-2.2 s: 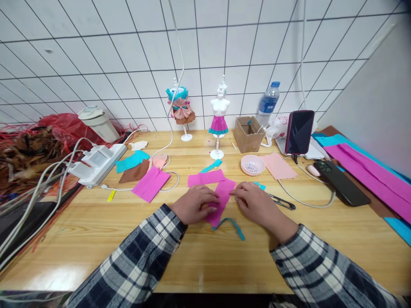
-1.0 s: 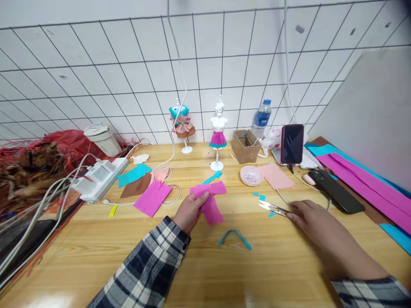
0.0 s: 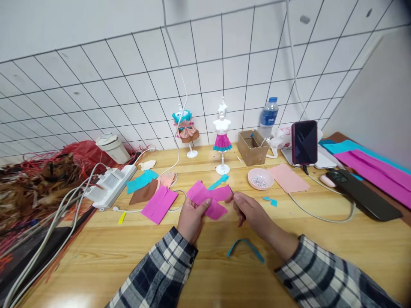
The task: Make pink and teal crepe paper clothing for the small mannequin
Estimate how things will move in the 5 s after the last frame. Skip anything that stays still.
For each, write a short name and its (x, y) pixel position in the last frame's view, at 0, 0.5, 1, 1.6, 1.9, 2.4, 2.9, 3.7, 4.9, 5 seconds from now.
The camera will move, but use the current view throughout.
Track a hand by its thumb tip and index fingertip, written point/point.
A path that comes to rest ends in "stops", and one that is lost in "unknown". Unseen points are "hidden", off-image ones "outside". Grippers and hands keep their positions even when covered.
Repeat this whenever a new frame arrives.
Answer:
black-handled thread snips: (232, 198) (226, 205) (223, 207) stops
left hand: (212, 198)/(204, 185) (217, 199)/(207, 186) (219, 201)/(205, 184) (219, 202)/(209, 186) (219, 202)/(208, 185) (217, 202)/(210, 192) unknown
right hand: (235, 197)/(229, 202) (227, 205)/(228, 219) (225, 209)/(227, 221) stops

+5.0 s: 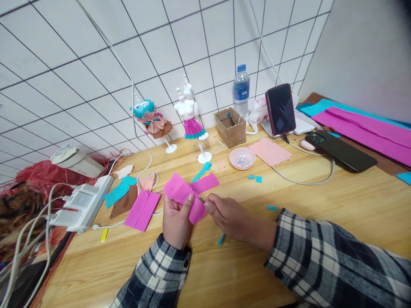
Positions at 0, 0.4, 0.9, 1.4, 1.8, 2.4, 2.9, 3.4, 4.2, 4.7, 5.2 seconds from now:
left hand: (193, 194)/(180, 183) (193, 195)/(181, 183) (192, 195)/(178, 182) (193, 195)/(180, 183) (193, 195)/(181, 185) (196, 196)/(182, 184) (202, 198)/(188, 184) (202, 198)/(188, 185) (204, 202)/(190, 185) (204, 203)/(189, 184) (198, 199)/(181, 180)

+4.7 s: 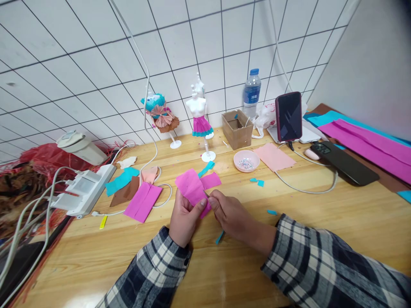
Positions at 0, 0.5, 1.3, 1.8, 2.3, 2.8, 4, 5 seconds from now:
pink crepe paper strip: (193, 190) (192, 192) (195, 192) (196, 196) (198, 203) (199, 202) (201, 206) (201, 206)
left hand: (206, 199)/(193, 180) (201, 195)/(186, 175) (205, 197)/(185, 174) (199, 195)/(182, 174) (203, 196)/(185, 176) (204, 195)/(186, 177) (203, 195)/(202, 190) (203, 194)/(202, 189)

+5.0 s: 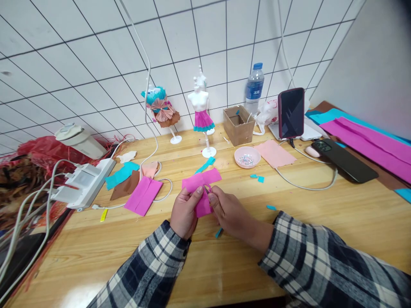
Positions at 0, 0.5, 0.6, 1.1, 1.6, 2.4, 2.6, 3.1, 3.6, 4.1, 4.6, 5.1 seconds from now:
pink crepe paper strip: (202, 200) (202, 198) (202, 198) (202, 199) (202, 201) (206, 203) (206, 203) (206, 204) (207, 204) (205, 202) (178, 183) (167, 192)
black-handled thread snips: (207, 191) (208, 190) (208, 190) (208, 190) (208, 192) (208, 190) (208, 191) (208, 191) (208, 190) (213, 183) (232, 181) (247, 185)
left hand: (203, 189)/(203, 183) (206, 191)/(206, 184) (206, 191)/(207, 184) (207, 192)/(207, 185) (201, 190)/(201, 186) (204, 192)/(204, 187) (205, 192)/(204, 187) (204, 191)/(205, 187) (206, 193)/(206, 188) (200, 189)/(201, 184) (178, 181)/(178, 176) (165, 180)/(162, 174)
right hand: (208, 196)/(210, 204) (209, 195)/(210, 203) (209, 194)/(210, 203) (210, 193)/(211, 202) (208, 196)/(208, 203) (209, 195)/(209, 202) (209, 195)/(209, 202) (209, 196)/(210, 202) (211, 193)/(211, 200) (217, 185)/(217, 193) (232, 184)/(234, 179) (222, 194)/(220, 197)

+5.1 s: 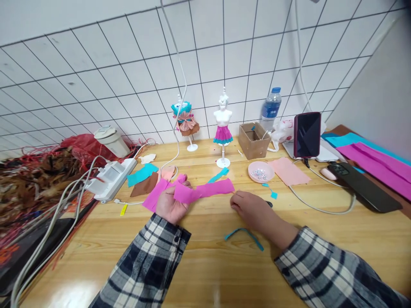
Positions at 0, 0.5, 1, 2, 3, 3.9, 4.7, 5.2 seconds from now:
pink crepe paper strip: (186, 194) (188, 196) (201, 199) (201, 204) (199, 208) (225, 222) stops
long narrow teal paper strip: (245, 230) (245, 230) (245, 230) (245, 230) (243, 205) (232, 207) (207, 236) (207, 234)
thin pink paper trimming: (232, 204) (233, 199) (232, 194) (251, 129) hidden hidden hidden hidden
left hand: (185, 184)/(183, 178) (187, 189)/(186, 182) (200, 201)/(202, 182) (201, 197)/(198, 192) (200, 219)/(202, 217) (217, 248)/(225, 230) (202, 232)/(203, 227) (203, 231)/(204, 227)
right hand: (235, 203)/(233, 207) (238, 200)/(236, 202) (235, 196)/(235, 195) (255, 130)/(251, 130) (247, 212)/(248, 216) (233, 213)/(238, 216) (215, 239)/(215, 233) (219, 235)/(219, 232)

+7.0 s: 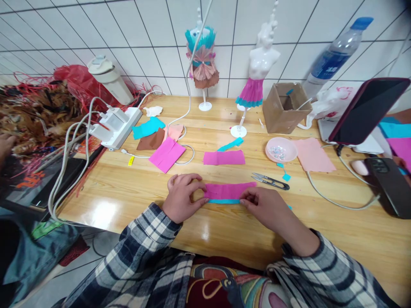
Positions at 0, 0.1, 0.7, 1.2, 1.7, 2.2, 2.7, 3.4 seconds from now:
long narrow teal paper strip: (225, 202) (225, 202) (223, 200) (223, 200) (224, 201) (237, 214) stops
thin white tape roll: (184, 154) (184, 154) (184, 154) (184, 154) (184, 154) (184, 154) (182, 151) (217, 165)
folded pink crepe paper sheet: (167, 154) (167, 154) (167, 154) (167, 154) (167, 154) (167, 154) (171, 145) (183, 154)
left hand: (207, 198)/(206, 191) (207, 198)/(206, 191) (207, 198)/(206, 191) (205, 196)/(205, 187) (206, 196)/(206, 186) (187, 177)/(186, 169) (182, 160)/(180, 160) (209, 184)/(215, 177)
right hand: (243, 200)/(242, 201) (244, 201)/(243, 197) (246, 200)/(246, 201) (246, 198)/(250, 199) (245, 212)/(235, 206) (260, 206)/(251, 203) (264, 192)/(255, 187) (250, 186)/(249, 166)

